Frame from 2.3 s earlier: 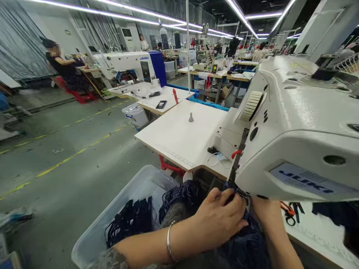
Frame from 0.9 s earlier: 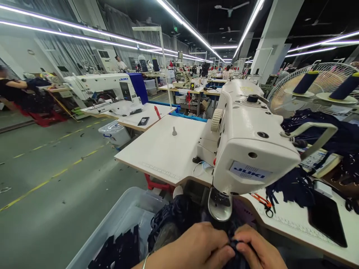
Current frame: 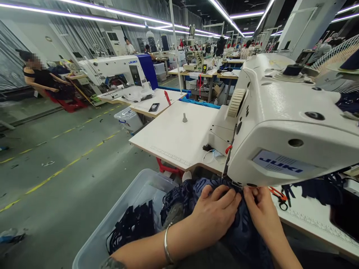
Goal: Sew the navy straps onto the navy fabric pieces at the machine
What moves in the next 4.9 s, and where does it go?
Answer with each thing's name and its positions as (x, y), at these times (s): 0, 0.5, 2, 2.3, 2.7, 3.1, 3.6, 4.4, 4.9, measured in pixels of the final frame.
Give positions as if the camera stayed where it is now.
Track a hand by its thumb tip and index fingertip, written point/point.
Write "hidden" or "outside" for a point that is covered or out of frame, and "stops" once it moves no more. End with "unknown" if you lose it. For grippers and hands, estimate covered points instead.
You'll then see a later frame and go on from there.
left hand: (235, 208)/(241, 196) (239, 207)/(240, 193) (220, 203)/(219, 195) (221, 206)/(235, 199) (224, 207)/(233, 200) (223, 207)/(237, 199) (221, 205)/(235, 195) (224, 206)/(234, 194) (237, 220)/(231, 193)
right hand: (245, 188)/(247, 190) (244, 187)/(248, 189) (289, 212)/(290, 208) (244, 189)/(246, 189) (247, 198)/(246, 191) (246, 196)/(241, 184) (244, 190)/(236, 186) (244, 189)/(236, 188) (245, 190)/(244, 184)

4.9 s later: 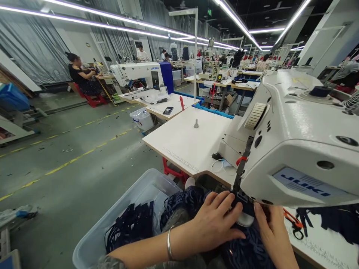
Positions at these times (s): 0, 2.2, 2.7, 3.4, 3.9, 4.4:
navy patterned fabric garment: (244, 243) (236, 250) (242, 259) (248, 259) (239, 251) (237, 254)
left hand: (246, 237)/(241, 207) (226, 203)/(221, 205) (240, 235)/(242, 234) (247, 243)/(246, 235) (232, 227)/(232, 227) (242, 248)/(239, 244)
right hand: (255, 206)/(255, 200) (258, 238)/(255, 226) (250, 238)/(245, 224) (263, 237)/(259, 228) (252, 252)/(246, 247) (244, 246)/(236, 239)

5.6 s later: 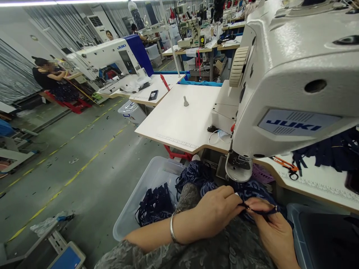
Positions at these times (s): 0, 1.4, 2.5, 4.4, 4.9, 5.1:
navy patterned fabric garment: (244, 196) (242, 198) (250, 203) (230, 185) (226, 190) (225, 189)
left hand: (244, 209)/(238, 207) (233, 187)/(244, 182) (247, 182)/(246, 165) (227, 190)/(211, 167) (186, 167)/(184, 162) (185, 173)/(183, 169)
right hand: (249, 209)/(252, 211) (246, 166)/(249, 165) (247, 153)/(245, 147) unknown

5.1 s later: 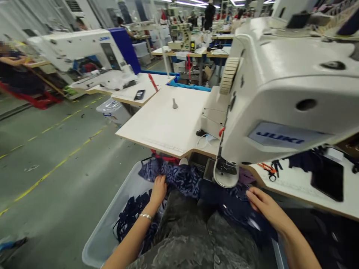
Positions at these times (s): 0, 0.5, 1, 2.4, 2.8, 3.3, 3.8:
navy patterned fabric garment: (213, 194) (226, 199) (247, 216) (245, 215) (241, 213) (238, 210) (240, 209)
left hand: (173, 179)/(170, 175) (184, 189)/(181, 182) (244, 217)/(226, 216) (256, 202)/(242, 195) (231, 186)/(233, 171) (224, 192)/(233, 182) (230, 191)/(232, 175)
right hand: (250, 194)/(248, 199) (249, 200)/(244, 198) (266, 216)/(260, 197) (254, 213)/(243, 203) (242, 179)/(247, 189) (245, 180)/(243, 171) (239, 171)/(233, 166)

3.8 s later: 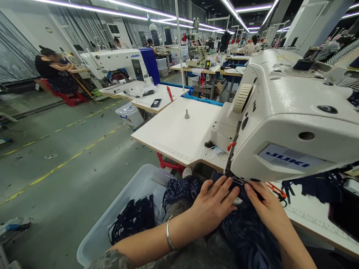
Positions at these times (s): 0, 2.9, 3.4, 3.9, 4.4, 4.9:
navy patterned fabric garment: (244, 228) (215, 219) (234, 223) (234, 229) (241, 225) (242, 224)
left hand: (235, 207)/(238, 190) (233, 258)/(235, 243) unknown

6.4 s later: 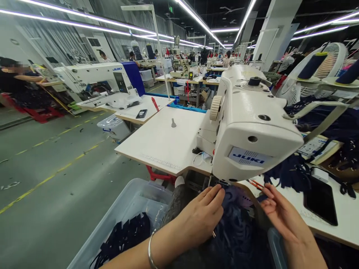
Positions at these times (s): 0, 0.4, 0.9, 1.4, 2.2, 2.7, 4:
short navy strap: (263, 197) (240, 187) (244, 185) (236, 186) (233, 188) hidden hidden
left hand: (219, 220)/(219, 207) (233, 230)/(225, 197) (220, 211)/(227, 204) (220, 215)/(229, 207) (226, 213)/(232, 201) (230, 209)/(230, 193) (232, 209)/(227, 193)
right hand: (271, 187)/(267, 187) (243, 180)/(239, 187) (235, 184)/(236, 186) (229, 184)/(231, 187) (231, 181)/(227, 181) unknown

